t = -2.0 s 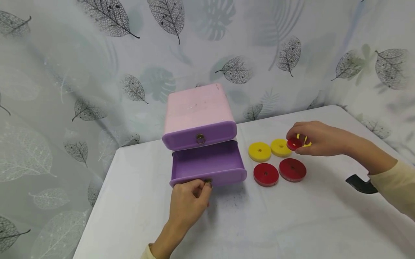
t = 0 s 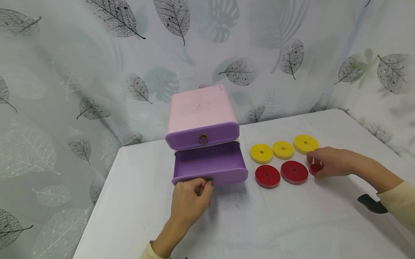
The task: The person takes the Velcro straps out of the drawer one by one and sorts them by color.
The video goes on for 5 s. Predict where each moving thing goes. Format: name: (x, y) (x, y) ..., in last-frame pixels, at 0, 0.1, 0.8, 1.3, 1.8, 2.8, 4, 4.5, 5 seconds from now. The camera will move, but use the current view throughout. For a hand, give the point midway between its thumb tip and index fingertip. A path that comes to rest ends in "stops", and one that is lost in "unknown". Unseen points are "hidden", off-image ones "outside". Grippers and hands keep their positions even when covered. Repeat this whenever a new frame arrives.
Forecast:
purple middle drawer: (209, 166) (210, 166) (209, 160) (208, 155) stops
blue drawer: hidden hidden hidden (217, 166) (217, 166) (217, 166) (210, 165) (211, 169) (211, 174)
left hand: (211, 191) (211, 190) (210, 179) (210, 169) (210, 163) (208, 171) (213, 175) (214, 186) (212, 196)
right hand: (313, 174) (312, 172) (299, 155) (297, 159) (295, 162) (249, 156) (228, 159) (228, 157) (225, 165)

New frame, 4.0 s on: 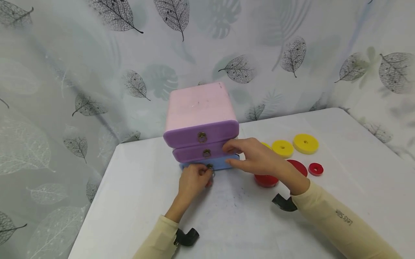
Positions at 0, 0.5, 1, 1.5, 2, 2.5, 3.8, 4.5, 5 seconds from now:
blue drawer: (209, 165) (210, 170) (210, 175) (209, 180) stops
large green strap roll: hidden (220, 170) (220, 170) (220, 170) (221, 177) (222, 177) (227, 178) (223, 180) (224, 175)
left hand: (212, 174) (213, 185) (211, 195) (208, 202) stops
right hand: (227, 158) (228, 157) (224, 164) (222, 176) (223, 179) (225, 178) (221, 175) (221, 175) (224, 168)

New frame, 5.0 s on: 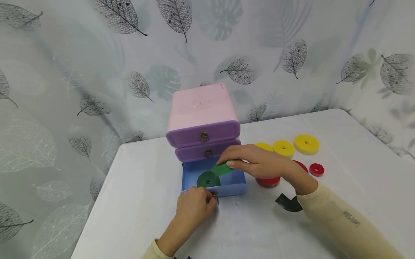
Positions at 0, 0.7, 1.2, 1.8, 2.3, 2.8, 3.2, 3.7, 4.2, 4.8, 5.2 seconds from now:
large green strap roll: (224, 168) (230, 162) (237, 159) (258, 153) (272, 150) (289, 147) (296, 150) (288, 167) (281, 185) (276, 197) (279, 205)
right hand: (225, 167) (231, 160) (242, 160) (263, 158) (279, 156) (297, 153) (303, 157) (295, 175) (287, 193) (281, 204) (281, 207)

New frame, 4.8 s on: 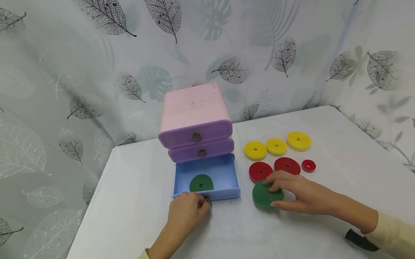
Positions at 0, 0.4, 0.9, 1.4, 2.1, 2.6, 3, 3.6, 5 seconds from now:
right hand: (274, 202) (273, 204) (273, 207) (266, 202) (239, 183) (221, 178) (210, 181) (207, 188) (202, 184)

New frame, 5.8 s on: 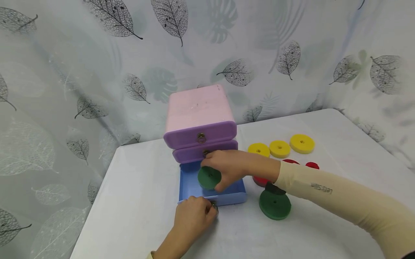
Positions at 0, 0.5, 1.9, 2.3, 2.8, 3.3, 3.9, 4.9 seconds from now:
medium green strap roll: (209, 177) (217, 174) (248, 173) (258, 173) (267, 174) (274, 175) (287, 180) (299, 189)
right hand: (211, 179) (218, 175) (248, 173) (258, 172) (267, 175) (274, 178) (287, 185) (301, 193)

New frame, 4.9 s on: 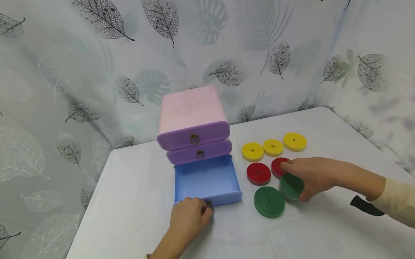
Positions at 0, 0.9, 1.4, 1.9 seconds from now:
medium green strap roll: (292, 186) (296, 193) (298, 195) (300, 195)
left hand: (204, 215) (205, 215) (204, 211) (205, 202)
right hand: (294, 190) (298, 195) (298, 199) (295, 194)

